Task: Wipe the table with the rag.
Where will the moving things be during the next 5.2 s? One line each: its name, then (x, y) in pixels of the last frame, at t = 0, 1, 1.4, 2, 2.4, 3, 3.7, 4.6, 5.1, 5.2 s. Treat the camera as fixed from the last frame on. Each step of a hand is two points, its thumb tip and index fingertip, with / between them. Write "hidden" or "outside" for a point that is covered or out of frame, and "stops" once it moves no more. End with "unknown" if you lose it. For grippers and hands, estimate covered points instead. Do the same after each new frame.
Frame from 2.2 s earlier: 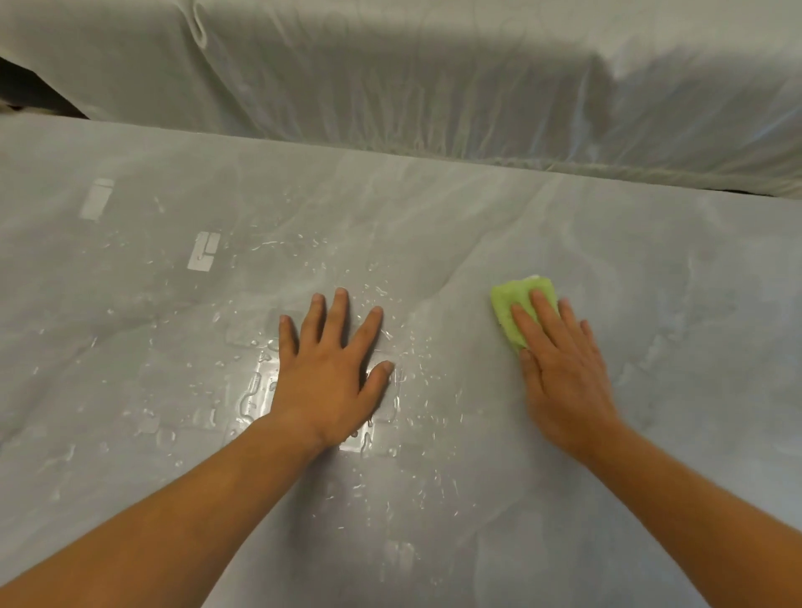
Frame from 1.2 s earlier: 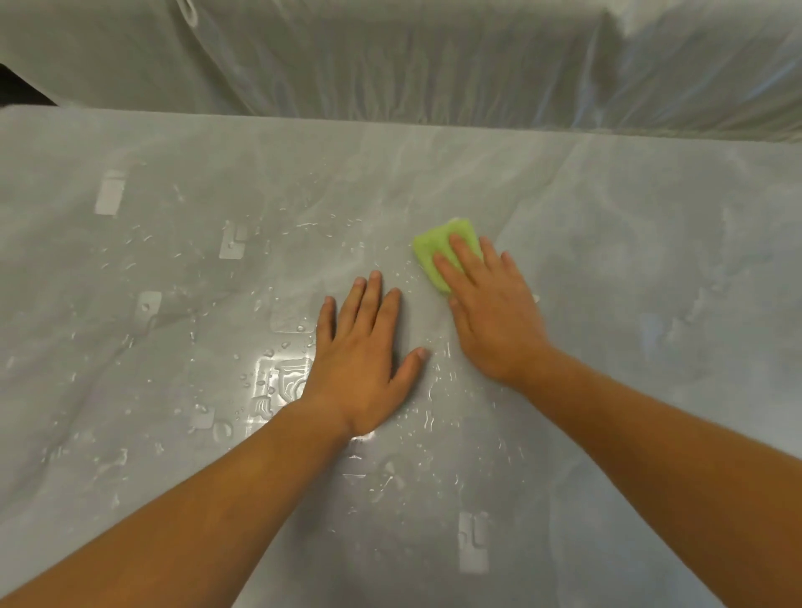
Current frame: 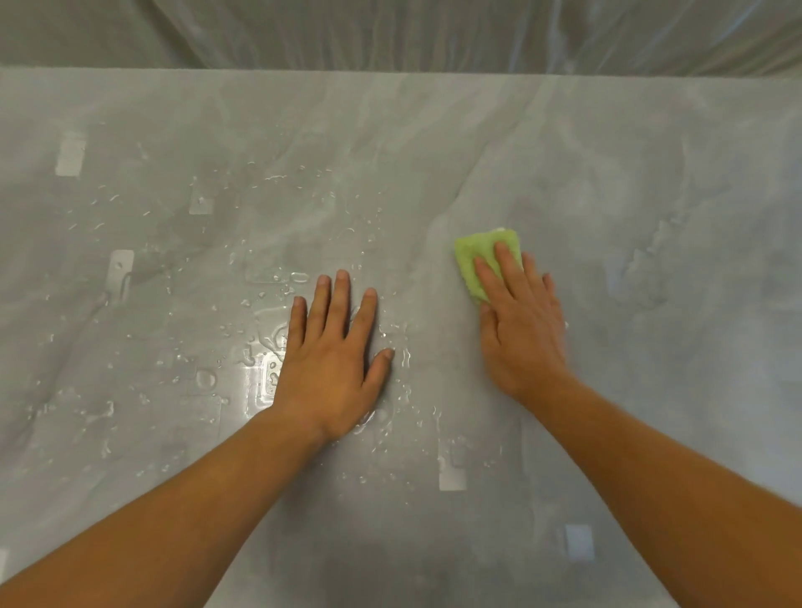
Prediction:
green and white rag: (491, 265) (429, 338) (477, 364) (434, 513) (401, 519) (361, 497) (348, 470) (341, 354) (357, 279) (373, 224)
left hand: (387, 341)/(366, 283) (370, 413)/(357, 348) (380, 466)/(360, 395) (358, 520)/(351, 445) (348, 526)/(331, 446) (264, 494)/(264, 424) (264, 466)/(253, 401) (275, 338)/(257, 281) (293, 257)/(269, 204) (294, 255)/(271, 204)
right hand: (489, 307)/(479, 257) (438, 390)/(418, 335) (483, 411)/(466, 360) (456, 564)/(423, 512) (424, 576)/(389, 525) (390, 544)/(352, 497) (366, 519)/(339, 472) (365, 402)/(330, 359) (389, 319)/(351, 282) (396, 259)/(366, 223)

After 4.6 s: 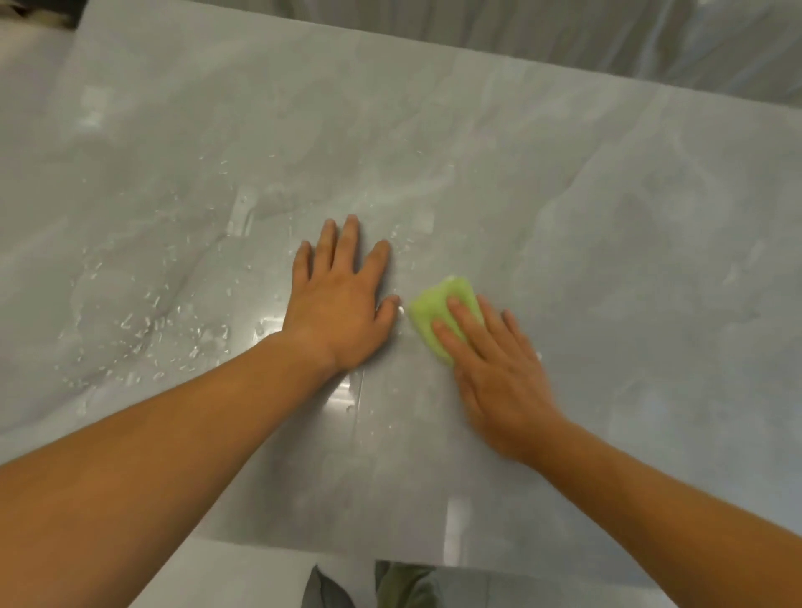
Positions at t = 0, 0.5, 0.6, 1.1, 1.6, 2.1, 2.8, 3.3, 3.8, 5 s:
green and white rag: (449, 316) (471, 248) (490, 199) (510, 115) (503, 69) (455, 62) (452, 143) (457, 58) (436, 100) (414, 100)
left hand: (395, 289)/(381, 234) (414, 218)/(396, 164) (418, 215)/(397, 165) (416, 143)/(395, 94) (411, 134)/(396, 89) (398, 129)/(390, 92) (452, 88)/(431, 99) (435, 34)/(439, 32) (386, 95)/(373, 54) (337, 163)/(324, 127)
right hand: (465, 365)/(439, 319) (497, 291)/(466, 250) (509, 236)/(483, 197) (515, 155)/(498, 119) (495, 106)/(493, 66) (448, 104)/(446, 62) (445, 134)/(470, 128) (459, 93)/(477, 74) (427, 134)/(418, 96) (412, 135)/(401, 100)

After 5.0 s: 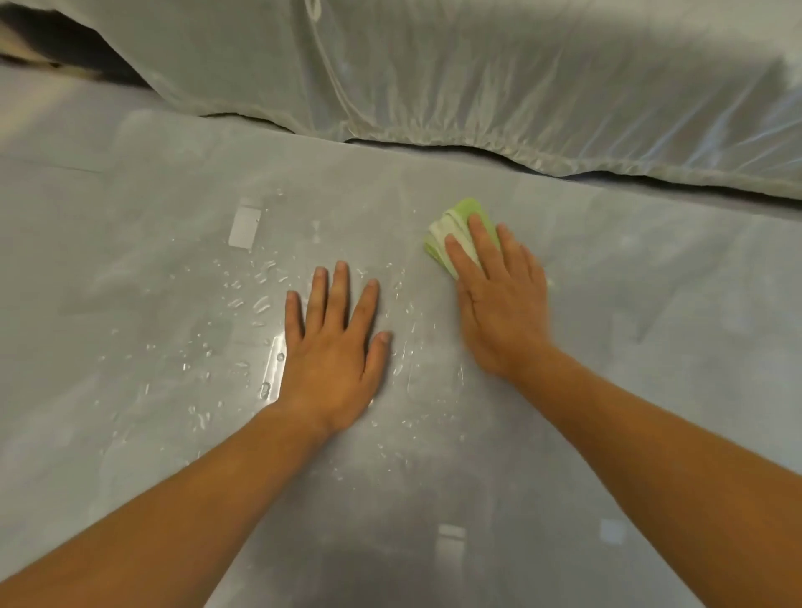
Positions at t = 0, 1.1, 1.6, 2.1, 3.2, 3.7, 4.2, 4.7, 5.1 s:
green and white rag: (469, 244) (432, 483) (449, 533) (409, 595) outside outside outside (374, 486) (349, 478)
left hand: (382, 328)/(368, 275) (349, 512)/(343, 444) (324, 598)/(328, 516) outside/(303, 553) outside/(259, 559) outside/(250, 555) outside/(242, 547) (260, 487)/(265, 424) (256, 461)/(268, 415)
right hand: (465, 284)/(453, 240) (450, 536)/(417, 486) (455, 588)/(435, 526) outside/(401, 586) outside outside outside (381, 528)/(366, 478) (360, 527)/(337, 479)

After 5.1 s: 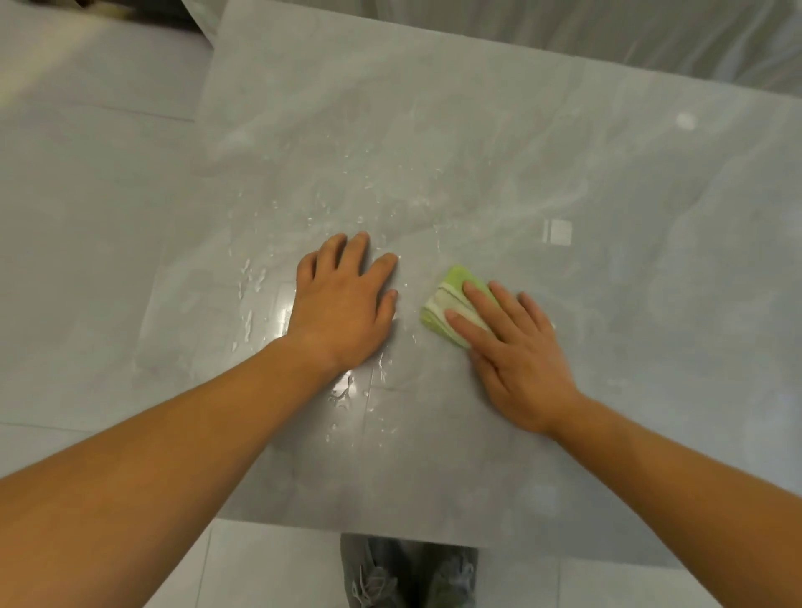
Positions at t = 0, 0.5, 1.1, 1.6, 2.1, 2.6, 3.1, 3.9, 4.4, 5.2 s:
green and white rag: (465, 308) (482, 245) (525, 120) (514, 60) (455, 33) (430, 59) (428, 128) (429, 206) (421, 273) (359, 435)
left hand: (390, 289)/(387, 261) (416, 201)/(406, 162) (421, 126)/(407, 86) (421, 124)/(408, 91) (393, 133)/(371, 97) (380, 125)/(361, 94) (378, 173)/(364, 136) (345, 311)/(331, 264) (343, 320)/(333, 267) (283, 410)/(293, 352)
right hand: (477, 347)/(453, 311) (496, 279)/(470, 246) (528, 153)/(513, 120) (514, 94)/(501, 59) (455, 70)/(442, 32) (429, 100)/(418, 56) (432, 171)/(417, 129) (439, 242)/(419, 203) (433, 316)/(412, 269) (370, 479)/(346, 440)

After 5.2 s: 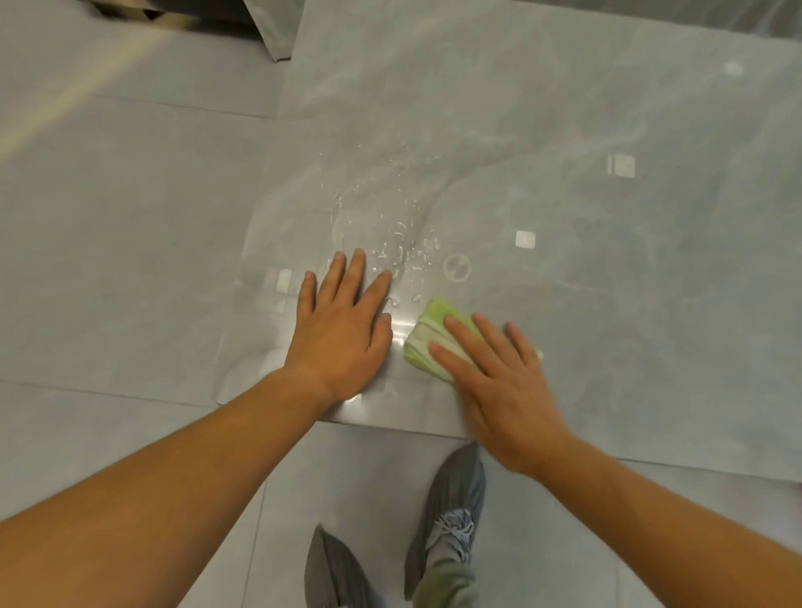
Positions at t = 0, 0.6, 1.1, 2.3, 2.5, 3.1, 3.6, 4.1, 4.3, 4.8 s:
green and white rag: (449, 342) (443, 324) (431, 279) (459, 178) (461, 144) (480, 27) outside (415, 20) (427, 34) (432, 49)
left hand: (384, 309)/(385, 265) (375, 310)/(384, 266) (364, 259)/(372, 222) (396, 189)/(382, 156) (403, 144)/(390, 109) (398, 70)/(386, 39) (397, 67)/(385, 32) (396, 70)/(379, 33) (390, 85)/(368, 61) (391, 119)/(371, 80)
right hand: (461, 382)/(436, 347) (446, 356)/(430, 319) (437, 310)/(419, 277) (472, 216)/(445, 181) (475, 172)/(449, 147) (480, 53)/(469, 31) (456, 21)/outside (427, 54)/(408, 25) (442, 60)/(418, 36) (442, 78)/(424, 53)

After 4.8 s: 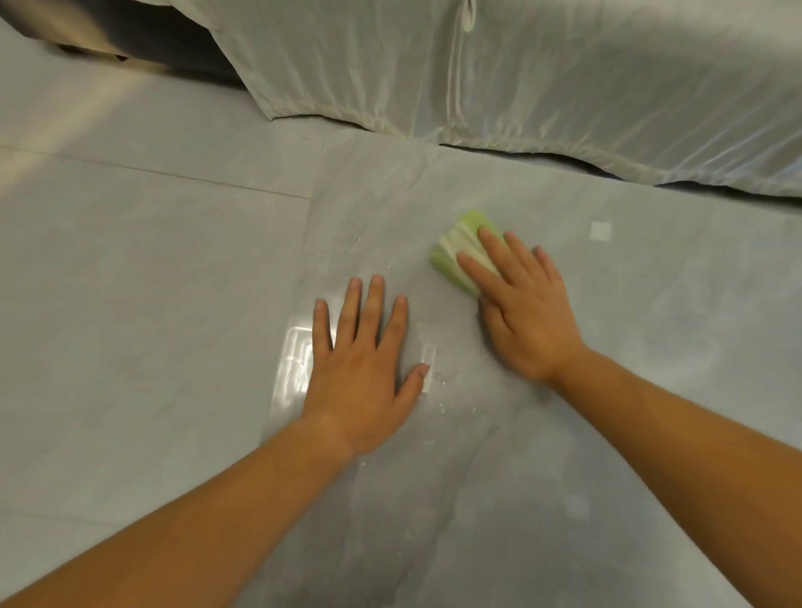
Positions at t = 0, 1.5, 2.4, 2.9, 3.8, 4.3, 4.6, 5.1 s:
green and white rag: (475, 255) (462, 477) outside (372, 600) (446, 243) (407, 184) (390, 146) (344, 215)
left hand: (424, 360)/(398, 294) (377, 555)/(360, 471) outside/(330, 573) (306, 604)/(307, 521) (369, 330)/(342, 269) (372, 325)/(342, 262) (374, 326)/(342, 262) (368, 325)/(330, 259)
right hand: (487, 295)/(464, 255) (462, 523)/(446, 470) outside outside/(357, 595) (445, 275)/(435, 234) (415, 221)/(397, 184) (395, 187)/(374, 150) (379, 247)/(336, 227)

